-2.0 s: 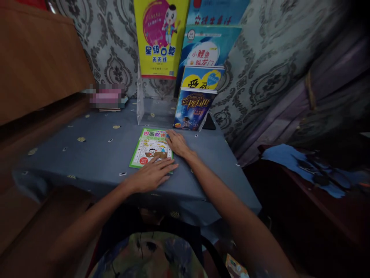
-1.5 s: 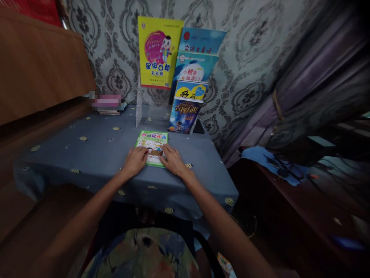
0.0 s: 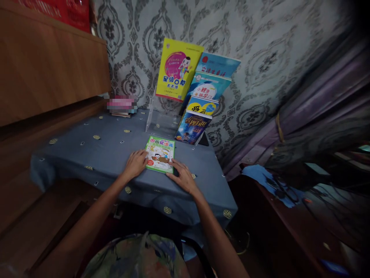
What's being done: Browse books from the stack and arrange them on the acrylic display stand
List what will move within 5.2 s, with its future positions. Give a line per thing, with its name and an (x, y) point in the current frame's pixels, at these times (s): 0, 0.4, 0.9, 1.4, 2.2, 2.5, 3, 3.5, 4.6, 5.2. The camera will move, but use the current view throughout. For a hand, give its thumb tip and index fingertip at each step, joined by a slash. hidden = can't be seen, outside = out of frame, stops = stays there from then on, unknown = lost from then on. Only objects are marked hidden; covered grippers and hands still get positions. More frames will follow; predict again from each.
left hand: (147, 158)/(149, 155) (147, 158)/(149, 155) (147, 158)/(150, 155) (151, 146)/(153, 145) (155, 143)/(157, 140) (156, 142)/(157, 141) (168, 145)/(171, 143) (169, 145)/(171, 143) (165, 144)/(167, 142) (167, 153)/(171, 147)
right hand: (167, 173)/(167, 163) (167, 173)/(167, 163) (168, 172)/(167, 163) (169, 162)/(167, 157) (168, 147)/(168, 142) (170, 147)/(169, 142) (174, 147)/(171, 140) (175, 152)/(171, 144) (172, 155)/(167, 152) (173, 145)/(168, 141)

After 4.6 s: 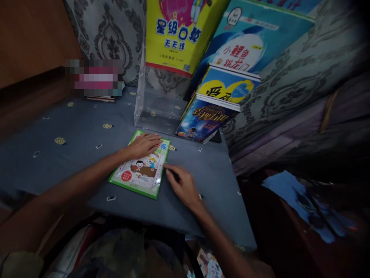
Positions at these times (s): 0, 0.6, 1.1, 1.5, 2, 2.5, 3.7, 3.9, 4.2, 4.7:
green picture puzzle book: (142, 162) (142, 162) (140, 164) (135, 164) (133, 151) (134, 149) (132, 151) (132, 150) (133, 150) (144, 164)
left hand: (158, 146)/(163, 142) (160, 163)/(167, 152) (156, 188)/(165, 171) (140, 173)/(148, 162) (146, 145)/(147, 142) (156, 141)/(162, 137) (149, 162)/(155, 155) (136, 148)/(139, 138) (134, 147)/(136, 138) (136, 149)/(132, 145)
right hand: (167, 171)/(160, 165) (169, 148)/(163, 141) (167, 149)/(162, 142) (170, 150)/(166, 146) (161, 155)/(157, 153) (162, 154)/(157, 152) (163, 153)/(158, 149) (158, 157)/(155, 151) (150, 169)/(150, 155) (170, 154)/(165, 144)

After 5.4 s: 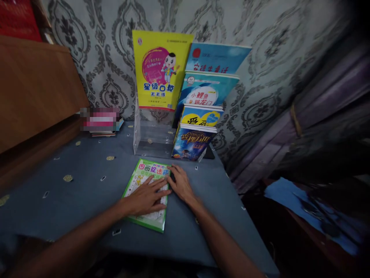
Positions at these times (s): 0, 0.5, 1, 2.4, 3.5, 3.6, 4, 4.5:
green picture puzzle book: (148, 192) (151, 189) (147, 191) (146, 187) (148, 175) (145, 172) (146, 146) (152, 124)
left hand: (165, 209)/(172, 193) (149, 178)/(150, 168) (143, 169)/(143, 163) (133, 155)/(145, 157) (124, 168)/(132, 149) (125, 164)/(133, 149) (133, 144)/(138, 144) (137, 121)/(141, 120)
right hand: (168, 176)/(165, 168) (169, 178)/(167, 168) (169, 180)/(167, 169) (164, 177)/(160, 178) (165, 178)/(157, 173) (166, 178)/(158, 168) (164, 158)/(157, 146) (169, 134)/(161, 125)

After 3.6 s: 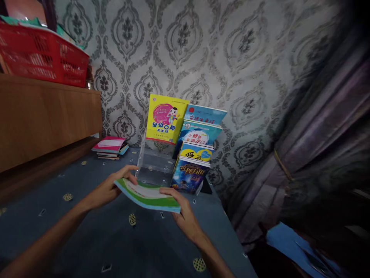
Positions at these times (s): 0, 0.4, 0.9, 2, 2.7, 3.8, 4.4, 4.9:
green picture puzzle book: (148, 195) (151, 171) (157, 153) (161, 136) stops
left hand: (132, 184)/(140, 172) (140, 168)/(144, 168) (146, 149)/(148, 149) (149, 132)/(148, 129) (148, 129)/(147, 130) (148, 131)/(148, 130) (148, 130)/(147, 131) (145, 133)/(147, 130)
right hand: (165, 202)/(159, 192) (165, 183)/(160, 172) (170, 163)/(164, 155) (170, 137)/(178, 122) (171, 139)/(175, 123) (163, 174)/(158, 164) (162, 186)/(158, 177) (156, 192)/(152, 184)

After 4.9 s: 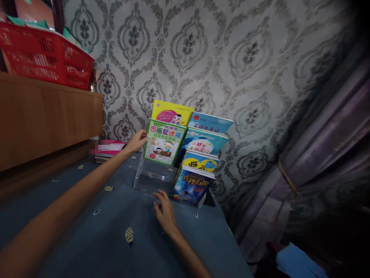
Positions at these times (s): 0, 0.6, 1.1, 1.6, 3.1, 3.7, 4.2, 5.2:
pink book with white text panel: (110, 147) (110, 147) (109, 147) (110, 147) (110, 202) (115, 217) (125, 248) (151, 239)
left hand: (147, 138)/(149, 136) (109, 162)/(110, 156) (112, 160)/(115, 151) (111, 153)/(111, 155) (119, 221)/(119, 216) (113, 196)/(115, 188) (130, 217)/(135, 205) (147, 207)/(150, 206)
right hand: (156, 203)/(152, 194) (141, 214)/(136, 207) (141, 214)/(135, 210) (141, 213)/(135, 210) (140, 212)/(134, 209) (142, 212)/(135, 209) (141, 221)/(135, 214) (161, 218)/(159, 207)

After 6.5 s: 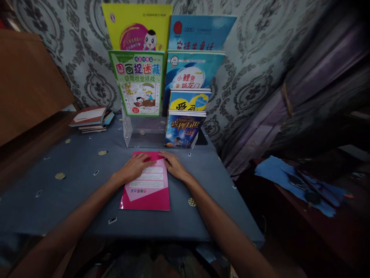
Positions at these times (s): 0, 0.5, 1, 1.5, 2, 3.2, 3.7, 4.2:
left hand: (143, 164)/(155, 163) (148, 170)/(165, 167) (152, 182)/(168, 181) (148, 187)/(161, 185) (135, 165)/(141, 160) (151, 204)/(169, 202) (150, 209)/(167, 210) (116, 209)/(130, 207)
right hand: (165, 161)/(156, 155) (167, 160)/(157, 152) (165, 161)/(157, 155) (164, 162)/(157, 156) (145, 173)/(140, 168) (158, 170)/(154, 162) (159, 170)/(155, 162) (159, 171)/(154, 166)

